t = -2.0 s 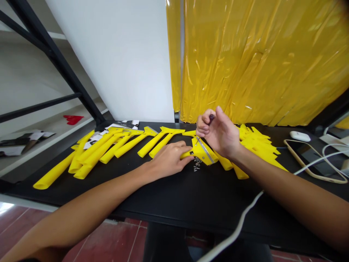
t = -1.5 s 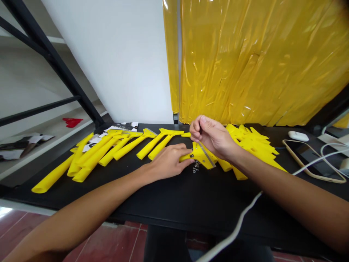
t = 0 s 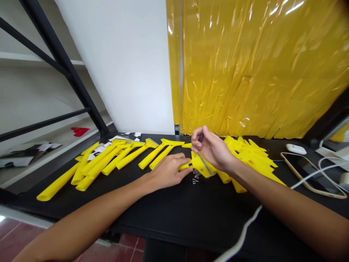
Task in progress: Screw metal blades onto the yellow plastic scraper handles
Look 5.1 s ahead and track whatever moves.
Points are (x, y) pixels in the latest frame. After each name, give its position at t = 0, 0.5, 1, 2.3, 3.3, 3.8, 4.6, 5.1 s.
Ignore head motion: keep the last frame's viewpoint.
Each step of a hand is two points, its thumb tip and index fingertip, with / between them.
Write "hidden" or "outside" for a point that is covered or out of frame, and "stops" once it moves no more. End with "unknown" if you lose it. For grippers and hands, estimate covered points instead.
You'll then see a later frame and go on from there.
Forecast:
small screwdriver: (200, 142) (197, 148) (198, 142) (198, 149) (197, 148) (199, 143) hidden hidden
yellow scraper handle: (183, 167) (183, 166) (183, 166) (183, 166) (183, 166) (183, 167) (178, 159) (177, 159)
metal scraper blade: (204, 163) (204, 162) (204, 163) (204, 162) (204, 162) (204, 163) (199, 153) (209, 152)
yellow plastic clamp plate: (201, 165) (200, 165) (201, 164) (200, 164) (200, 164) (200, 165) (195, 155) (194, 155)
left hand: (193, 170)/(192, 167) (192, 170)/(192, 160) (193, 170)/(192, 161) (193, 170)/(192, 162) (193, 169)/(192, 163) (193, 170)/(192, 163) (187, 161)/(187, 152) (187, 162)/(187, 152)
right hand: (203, 125)/(197, 139) (201, 127)/(199, 138) (202, 126)/(195, 138) (203, 127)/(202, 138) (204, 125)/(203, 138) (202, 127)/(199, 139) (202, 173)/(188, 141) (214, 170)/(198, 141)

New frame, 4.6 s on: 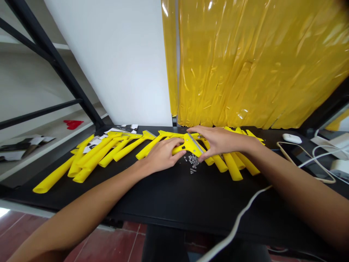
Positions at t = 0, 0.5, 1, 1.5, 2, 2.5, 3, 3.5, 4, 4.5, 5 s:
small screwdriver: hidden hidden hidden hidden hidden (245, 111) (259, 132) (266, 129) (262, 127) (253, 128) (250, 125)
yellow scraper handle: (176, 150) (174, 151) (170, 156) (168, 163) (166, 165) (163, 167) (165, 153) (162, 147) (158, 150) stops
metal scraper blade: (197, 144) (207, 142) (218, 150) stops
yellow plastic clamp plate: (193, 146) (192, 146) (186, 136) (190, 150) (189, 154) (228, 116) hidden hidden hidden hidden hidden
yellow scraper handle: (133, 146) (133, 146) (133, 146) (133, 146) (133, 146) (133, 146) (133, 146) (133, 146) (132, 145) (131, 145) (156, 144)
metal scraper blade: (150, 133) (150, 133) (150, 133) (150, 133) (150, 133) (150, 133) (150, 133) (150, 133) (158, 130) (166, 127) (174, 123)
left hand: (184, 152)/(185, 143) (184, 152)/(184, 143) (183, 140)/(181, 147) (184, 149)/(183, 158) (183, 153)/(177, 163) (188, 150)/(184, 164) (176, 142)/(175, 146) (171, 148)/(171, 144) (150, 130)/(146, 131) (141, 141)/(141, 137) (169, 133)/(166, 139)
right hand: (199, 163)/(186, 132) (211, 159)/(195, 132) (207, 146)/(197, 128) (196, 166)/(180, 139) (196, 168)/(183, 139) (230, 127)/(227, 109) (249, 137)/(245, 134) (250, 132)/(249, 129) (248, 129)/(246, 123) (244, 132)/(240, 127) (249, 122)/(244, 120)

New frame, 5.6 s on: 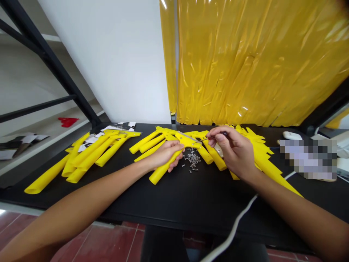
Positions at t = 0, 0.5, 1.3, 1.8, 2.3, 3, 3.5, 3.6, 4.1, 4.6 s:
small screwdriver: (213, 138) (208, 140) (201, 132) (208, 134) (208, 142) (207, 144) (208, 143) (209, 144) (208, 146) (208, 140)
yellow scraper handle: (171, 161) (171, 161) (167, 157) (170, 162) (172, 165) (174, 165) (174, 165) (175, 165) (174, 165) (175, 167)
metal scraper blade: (188, 136) (187, 136) (190, 137) (193, 140) (196, 145) (197, 146) (196, 145) (196, 145) (197, 146) (200, 150)
yellow plastic clamp plate: (187, 140) (186, 141) (188, 141) (191, 144) (195, 149) (195, 149) (195, 149) (195, 149) (195, 150) (198, 154)
left hand: (186, 146)/(183, 150) (188, 147)/(183, 150) (183, 144)/(184, 151) (188, 147)/(186, 154) (193, 153)/(188, 158) (193, 153)/(186, 158) (193, 152)/(186, 157) (193, 152)/(186, 157) (193, 153)/(187, 158) (195, 157)/(190, 162)
right hand: (215, 135)/(210, 137) (210, 142)/(203, 141) (199, 125)/(199, 125) (213, 127)/(211, 127) (215, 137)/(204, 138) (216, 135)/(209, 137) (219, 133)/(208, 135) (218, 133)/(211, 136) (216, 136)/(213, 136) (226, 130)/(214, 133)

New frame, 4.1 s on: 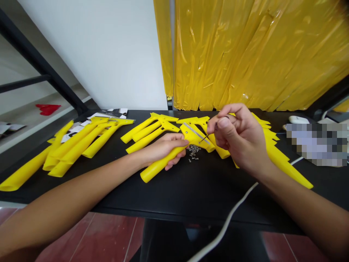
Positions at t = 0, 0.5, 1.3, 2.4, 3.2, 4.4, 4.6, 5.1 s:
small screwdriver: (212, 132) (213, 125) (201, 134) (213, 131) (208, 133) (206, 129) (208, 130) (208, 131)
yellow scraper handle: (170, 156) (172, 158) (172, 159) (173, 163) stops
metal scraper blade: (197, 133) (201, 137) (201, 139) (206, 149) (203, 143) stops
yellow plastic clamp plate: (195, 138) (198, 142) (198, 144) (202, 152) (200, 147) stops
left hand: (193, 141)/(185, 147) (194, 145)/(189, 152) (195, 147)/(189, 153) (197, 157)/(191, 162) (196, 151)/(192, 156) stops
right hand: (224, 118)/(219, 120) (237, 110)/(221, 115) (218, 128)/(207, 130) (226, 122)/(219, 120) (220, 127)/(216, 117) (210, 128)/(208, 120) (208, 131)/(212, 121) (215, 123)/(218, 121)

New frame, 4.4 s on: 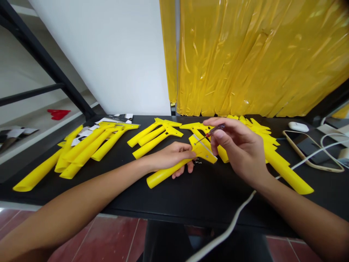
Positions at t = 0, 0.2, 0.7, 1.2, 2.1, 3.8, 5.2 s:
small screwdriver: (210, 134) (212, 135) (212, 136) (211, 133) (210, 132) (255, 114) hidden
yellow scraper handle: (178, 166) (178, 165) (177, 166) (177, 165) (177, 165) (171, 151) (175, 146)
metal scraper blade: (206, 146) (206, 146) (205, 147) (205, 147) (205, 147) (221, 121) hidden
yellow plastic clamp plate: (202, 150) (203, 149) (202, 151) (202, 150) (202, 150) (193, 133) (197, 144)
left hand: (201, 153)/(196, 159) (202, 155)/(197, 160) (201, 156)/(196, 161) (201, 155)/(195, 160) (200, 154)/(195, 159) (188, 138)/(188, 144) (187, 146)/(194, 138)
right hand: (214, 134)/(211, 127) (212, 136)/(215, 127) (218, 129)/(221, 127) (218, 131)/(217, 128) (222, 126)/(213, 125) (235, 123)/(237, 123) (201, 152)/(197, 136)

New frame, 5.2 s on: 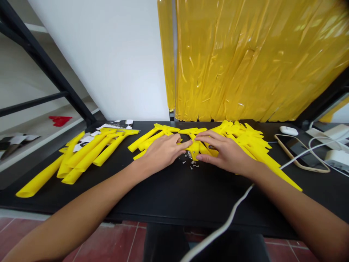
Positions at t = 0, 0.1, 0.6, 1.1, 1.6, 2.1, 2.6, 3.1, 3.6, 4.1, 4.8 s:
small screwdriver: hidden hidden hidden hidden hidden hidden (209, 142) (210, 137) (210, 137) (208, 138) (220, 133)
yellow scraper handle: (173, 151) (174, 151) (174, 151) (174, 151) (175, 150) (173, 151) (169, 149) (156, 147) stops
yellow plastic clamp plate: (194, 148) (196, 149) (197, 148) (198, 149) (197, 148) (197, 147) (189, 141) (174, 146) (174, 146) (174, 146) hidden
yellow scraper with metal blade: (88, 149) (88, 149) (88, 149) (88, 149) (88, 149) (88, 149) (88, 149) (88, 149) (88, 149) (87, 146) (172, 156)
left hand: (185, 151)/(192, 142) (186, 151)/(193, 143) (188, 150)/(193, 144) (186, 150)/(194, 144) (187, 150)/(193, 144) (186, 148)/(193, 142) (184, 147)/(186, 139) (155, 138)/(156, 130) (145, 122)/(140, 124) (120, 127)/(106, 133) (189, 144)/(186, 151)
right hand: (198, 155)/(194, 141) (197, 154)/(193, 142) (197, 151)/(195, 142) (197, 150)/(198, 143) (198, 150)/(197, 141) (198, 152)/(197, 141) (201, 143)/(200, 142) (205, 141)/(201, 138) (207, 142)/(201, 138) (206, 143)/(200, 140) (219, 135)/(215, 133)

